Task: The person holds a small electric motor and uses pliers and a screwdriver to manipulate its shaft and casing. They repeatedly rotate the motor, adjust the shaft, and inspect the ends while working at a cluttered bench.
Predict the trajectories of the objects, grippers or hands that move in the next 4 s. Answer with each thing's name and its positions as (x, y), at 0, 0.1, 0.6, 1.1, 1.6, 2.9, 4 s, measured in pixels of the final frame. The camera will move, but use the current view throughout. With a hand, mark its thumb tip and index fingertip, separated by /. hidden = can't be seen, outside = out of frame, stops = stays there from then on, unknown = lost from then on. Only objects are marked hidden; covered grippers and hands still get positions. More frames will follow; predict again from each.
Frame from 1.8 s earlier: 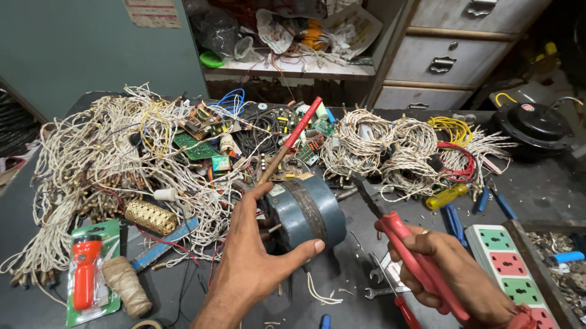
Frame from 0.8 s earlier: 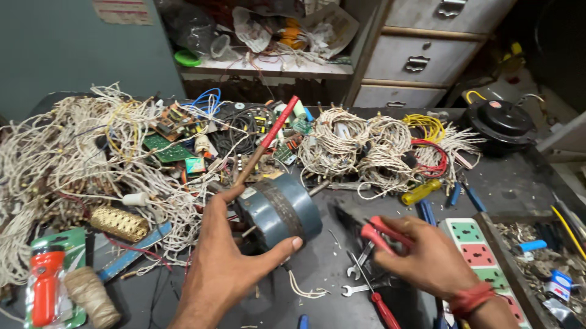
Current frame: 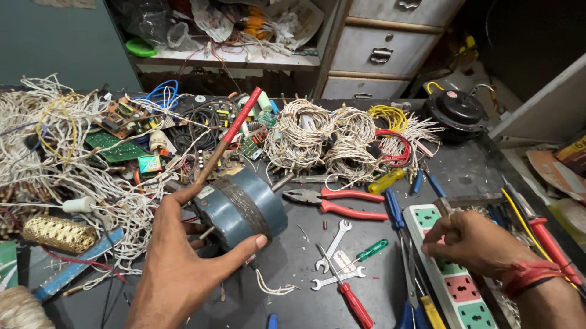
left hand: (259, 240)/(190, 184) (258, 240)/(191, 184) (258, 238)/(193, 185) (259, 239)/(193, 184) (259, 238)/(193, 184) (257, 245)/(209, 210) (277, 246)/(211, 175)
right hand: (424, 254)/(431, 251) (423, 269)/(425, 268) (422, 262)/(417, 259) (418, 271)/(422, 260) (409, 245)/(406, 240) (304, 236)/(298, 226) (307, 213)/(298, 199)

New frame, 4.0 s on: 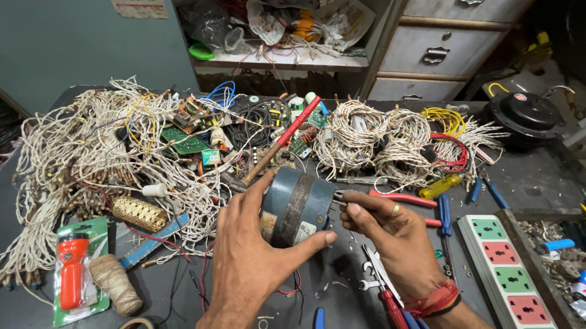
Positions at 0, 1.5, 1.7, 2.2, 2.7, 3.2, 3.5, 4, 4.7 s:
right hand: (356, 212)/(346, 198) (339, 212)/(335, 196) (355, 211)/(351, 198) (447, 272)/(454, 265) (445, 268)/(453, 263) (448, 270)/(452, 260) (443, 253)/(452, 249) (387, 205)/(378, 192) (355, 211)/(352, 196)

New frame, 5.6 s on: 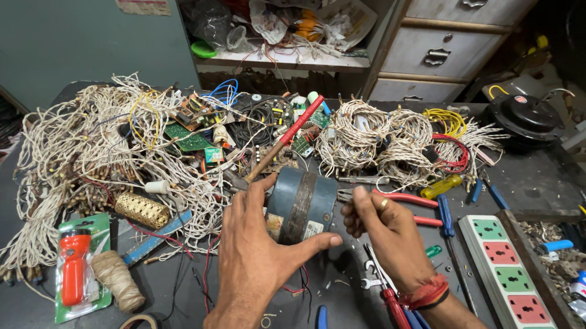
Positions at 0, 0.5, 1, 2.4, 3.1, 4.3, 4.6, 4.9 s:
right hand: (359, 195)/(345, 215) (359, 195)/(348, 213) (358, 200)/(351, 208) (351, 191)/(353, 218) (352, 192)/(350, 216) (353, 197)/(350, 218) (361, 191)/(357, 220) (354, 192)/(356, 225)

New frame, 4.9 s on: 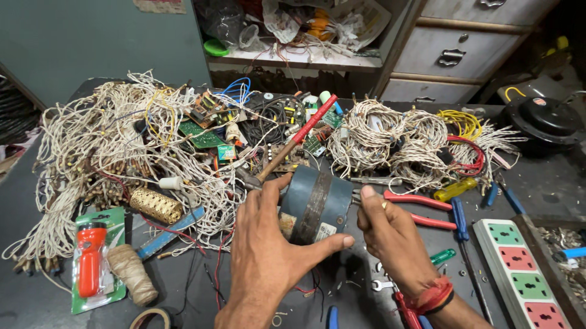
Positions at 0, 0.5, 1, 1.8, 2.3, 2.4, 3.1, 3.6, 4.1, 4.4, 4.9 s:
right hand: (368, 193)/(369, 226) (367, 198)/(361, 214) (365, 192)/(361, 218) (369, 195)/(367, 216) (366, 196)/(368, 221) (367, 191)/(369, 226) (370, 193)/(363, 216) (363, 191)/(360, 219) (363, 195)/(361, 217) (362, 193)/(362, 219) (364, 195)/(363, 222)

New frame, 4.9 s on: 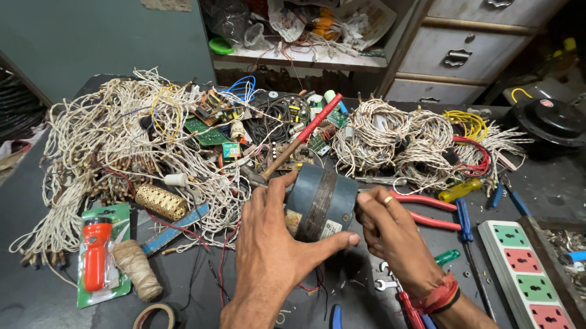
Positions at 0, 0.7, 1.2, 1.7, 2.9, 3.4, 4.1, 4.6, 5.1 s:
left hand: (352, 242)/(292, 173) (352, 239)/(291, 172) (353, 241)/(292, 172) (352, 240)/(293, 171) (354, 242)/(293, 172) (353, 241)/(293, 172) (357, 240)/(292, 168) (353, 243)/(291, 167) (350, 225)/(296, 164)
right hand: (370, 195)/(368, 222) (372, 192)/(366, 213) (367, 195)/(370, 220) (363, 199)/(363, 213) (366, 200)/(364, 196) (365, 199)/(374, 222) (447, 241)/(455, 240) (490, 284)/(487, 277) (493, 285)/(497, 281)

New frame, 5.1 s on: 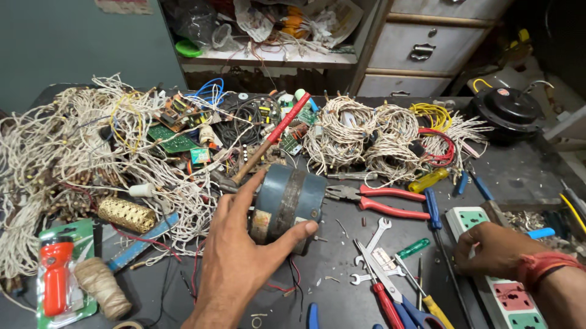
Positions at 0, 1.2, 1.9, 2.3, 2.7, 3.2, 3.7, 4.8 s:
blue electric motor: (287, 207) (288, 209) (298, 214) (297, 218) (298, 218) (296, 218) (306, 219) (303, 220)
long thin metal bolt: (419, 278) (419, 278) (419, 278) (419, 278) (419, 278) (416, 270) (414, 205) (350, 211)
left hand: (315, 225)/(260, 167) (314, 257)/(252, 165) (331, 242)/(267, 177) (315, 227)/(272, 179) (314, 225)/(268, 188) (313, 222)/(267, 193) (316, 216)/(286, 183) (311, 218)/(310, 206)
right hand: (462, 269)/(465, 265) (402, 227)/(401, 213) (380, 245)/(378, 229) (431, 264)/(432, 253) (425, 264)/(421, 251) (433, 276)/(433, 264) (461, 218)/(449, 201) (400, 216)/(386, 203)

